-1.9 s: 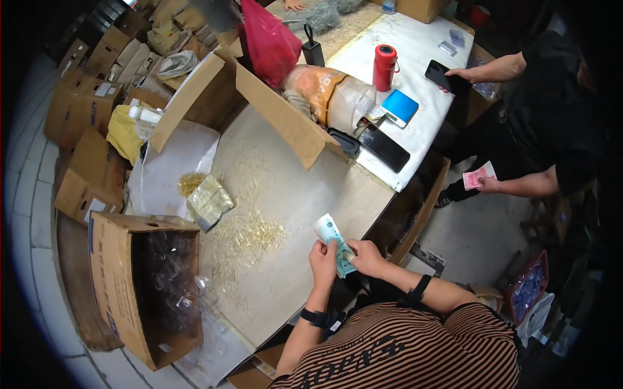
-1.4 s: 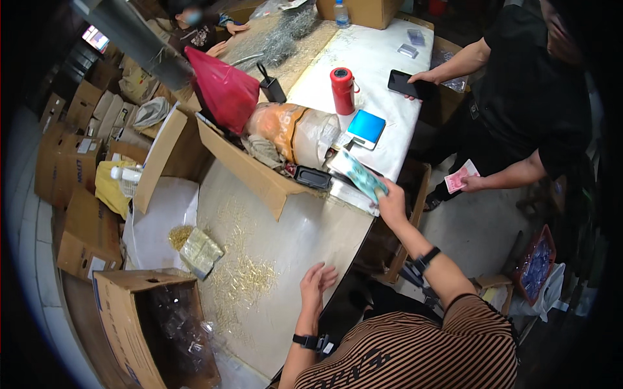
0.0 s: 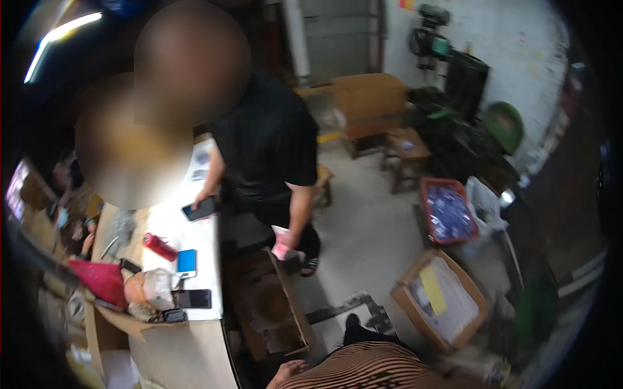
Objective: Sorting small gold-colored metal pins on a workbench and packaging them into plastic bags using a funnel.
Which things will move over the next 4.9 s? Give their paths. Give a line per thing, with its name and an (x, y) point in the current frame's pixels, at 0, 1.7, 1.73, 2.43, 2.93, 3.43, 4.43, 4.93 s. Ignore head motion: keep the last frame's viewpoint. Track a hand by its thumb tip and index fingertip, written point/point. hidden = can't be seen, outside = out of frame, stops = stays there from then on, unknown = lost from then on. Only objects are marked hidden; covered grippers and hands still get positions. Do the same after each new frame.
small blue and white plastic pack: hidden (414, 166) (414, 166) (415, 166) (419, 156) stops
small clear plastic tray: hidden hidden hidden hidden hidden (401, 136) (417, 124) (408, 116)
left hand: (296, 355)/(301, 355) (372, 126)/(373, 130) (373, 124)/(374, 129) (385, 112)/(384, 116) (385, 113)/(384, 117) (406, 129)/(403, 137) (423, 122)/(422, 131) (414, 112)/(412, 120)
right hand: (429, 353)/(428, 352) (422, 180)/(423, 183) (420, 179)/(422, 182) (414, 174)/(415, 176) (415, 163)/(417, 165) (399, 137)/(401, 139) (412, 124)/(413, 125) (412, 138)/(415, 140)

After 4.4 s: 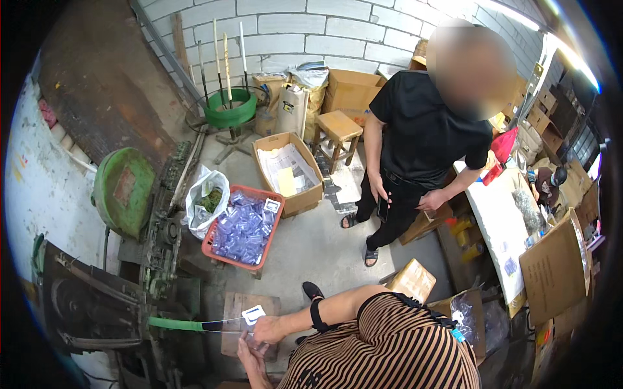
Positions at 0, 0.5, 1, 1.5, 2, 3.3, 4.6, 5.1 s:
small clear plastic tray: (253, 341) (251, 379) outside (322, 346) (316, 346) (256, 319) (272, 322) (281, 329)
bunch of green paper clips: hidden hidden (194, 326) (212, 325) (214, 323) (255, 318) (272, 323) (281, 329)
left hand: (238, 338)/(245, 330) (233, 381)/(245, 370) outside (331, 358)/(320, 344) (323, 355)/(311, 343) (248, 326)/(250, 314) (264, 333)/(263, 327) (276, 342)/(274, 338)
right hand: (266, 343)/(262, 342) (285, 307)/(277, 309) (220, 305)/(206, 315) (206, 314)/(203, 322) (206, 310)/(202, 318) (244, 313)/(242, 317) (269, 312)/(263, 330) (281, 313)/(275, 338)

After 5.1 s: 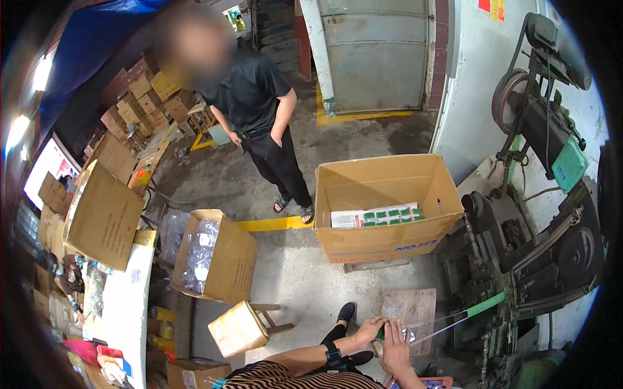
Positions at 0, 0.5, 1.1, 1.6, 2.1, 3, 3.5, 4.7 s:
small clear plastic tray: (381, 335) (381, 322) (379, 319) (383, 320) (344, 231) (350, 235) (357, 227) (357, 227)
bunch of green paper clips: (381, 335) hidden hidden (383, 320) (344, 231) (350, 235) (357, 227) (357, 227)
left hand: (386, 318)/(387, 320) (384, 315)/(387, 317) (379, 312)/(384, 314) (381, 310)/(384, 313) (345, 215)/(347, 218) (348, 232)/(351, 229) (338, 198)/(339, 196) (344, 324)/(344, 326)
right hand: (379, 351)/(388, 326) (376, 347)/(380, 327) (370, 346)/(378, 325) (375, 349)/(376, 326) (395, 369)/(397, 357) (352, 375)/(350, 376) (356, 371)/(356, 372) (394, 351)/(396, 352)

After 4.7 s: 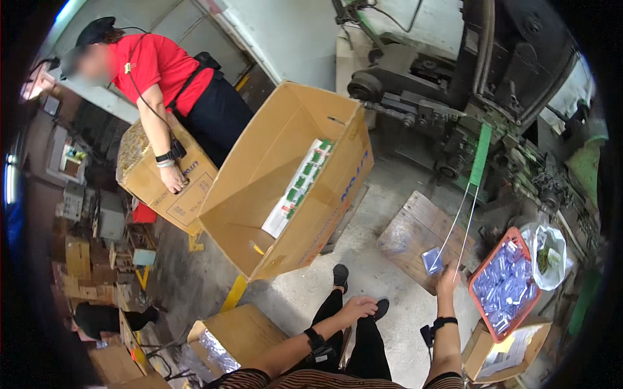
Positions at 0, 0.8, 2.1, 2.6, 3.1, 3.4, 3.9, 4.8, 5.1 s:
small clear plastic tray: hidden (381, 279) (434, 272) (436, 262) (438, 293) (400, 294) (271, 186) (283, 221) hidden
bunch of green paper clips: hidden hidden (451, 232) (439, 258) (438, 293) (400, 294) (271, 186) hidden hidden
left hand: (374, 305)/(377, 303) (375, 259)/(386, 261) (430, 256)/(439, 268) (431, 244)/(440, 251) (437, 276)/(442, 283) (397, 277)/(405, 278) (260, 169)/(266, 175) (287, 218)/(288, 217) (294, 217)/(294, 217)
right hand: (443, 269)/(445, 267) (435, 279)/(437, 266) (464, 233)/(461, 220) (450, 249)/(449, 244) (439, 290)/(441, 282) (403, 292)/(402, 283) (406, 297)/(401, 287) (394, 346)/(393, 343) (424, 340)/(423, 343)

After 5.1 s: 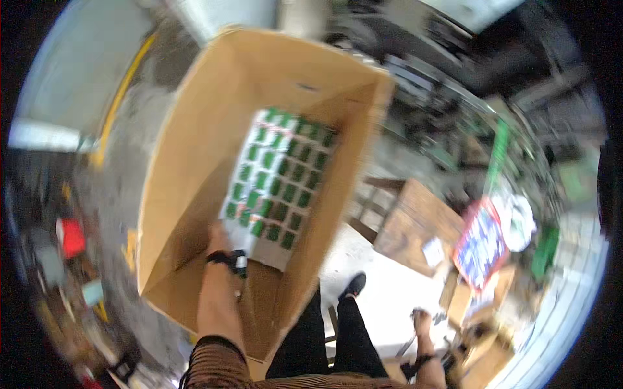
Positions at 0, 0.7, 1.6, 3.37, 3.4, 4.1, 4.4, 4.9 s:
small clear plastic tray: hidden hidden (411, 301) (444, 269) (444, 270) (427, 319) (402, 331) (302, 301)
bunch of green paper clips: hidden hidden hidden (451, 268) (451, 269) (427, 319) (402, 331) (302, 301)
left hand: (232, 224)/(230, 221) (360, 336)/(357, 326) (399, 289)/(394, 283) (433, 249)/(438, 252) (434, 248)/(438, 251) (415, 296)/(420, 298) (387, 302)/(393, 301) (283, 250)/(294, 248)
right hand: (415, 312)/(414, 313) (423, 246)/(425, 240) (406, 290)/(405, 290) (452, 263)/(453, 253) (452, 264)/(454, 254) (426, 314)/(426, 303) (402, 318)/(400, 309) (409, 299)/(404, 287)

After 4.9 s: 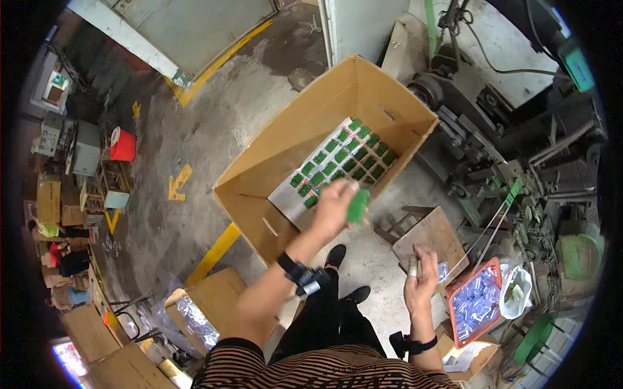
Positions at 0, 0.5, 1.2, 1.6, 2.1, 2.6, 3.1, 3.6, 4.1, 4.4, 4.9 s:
small clear plastic tray: (358, 205) (314, 210) (309, 237) (305, 242) (307, 234) (307, 234) (307, 234) (307, 234) (307, 234) hidden hidden
bunch of green paper clips: (358, 205) (314, 210) (309, 237) (305, 242) (307, 234) (307, 234) (307, 234) (307, 234) (307, 234) hidden hidden
small clear plastic tray: hidden hidden hidden hidden hidden hidden (408, 339) (384, 321) (403, 273) (370, 283) (383, 306)
left hand: (356, 184)/(360, 190) (313, 201)/(312, 204) (307, 229)/(308, 227) (296, 236)/(296, 236) (302, 213)/(300, 214) (308, 205)/(305, 209) (324, 226)/(323, 228) (322, 210)/(322, 213) (355, 239)/(356, 215) (360, 285)/(365, 269) (372, 289)/(387, 287)
right hand: (414, 267)/(415, 249) (398, 323)/(398, 320) (444, 294)/(451, 292) (447, 284)/(455, 284) (448, 282)/(453, 279) (448, 279)/(451, 278) (414, 333)/(412, 336) (382, 319)/(384, 318) (404, 267)/(408, 268) (374, 291)/(377, 296) (390, 310)/(387, 312)

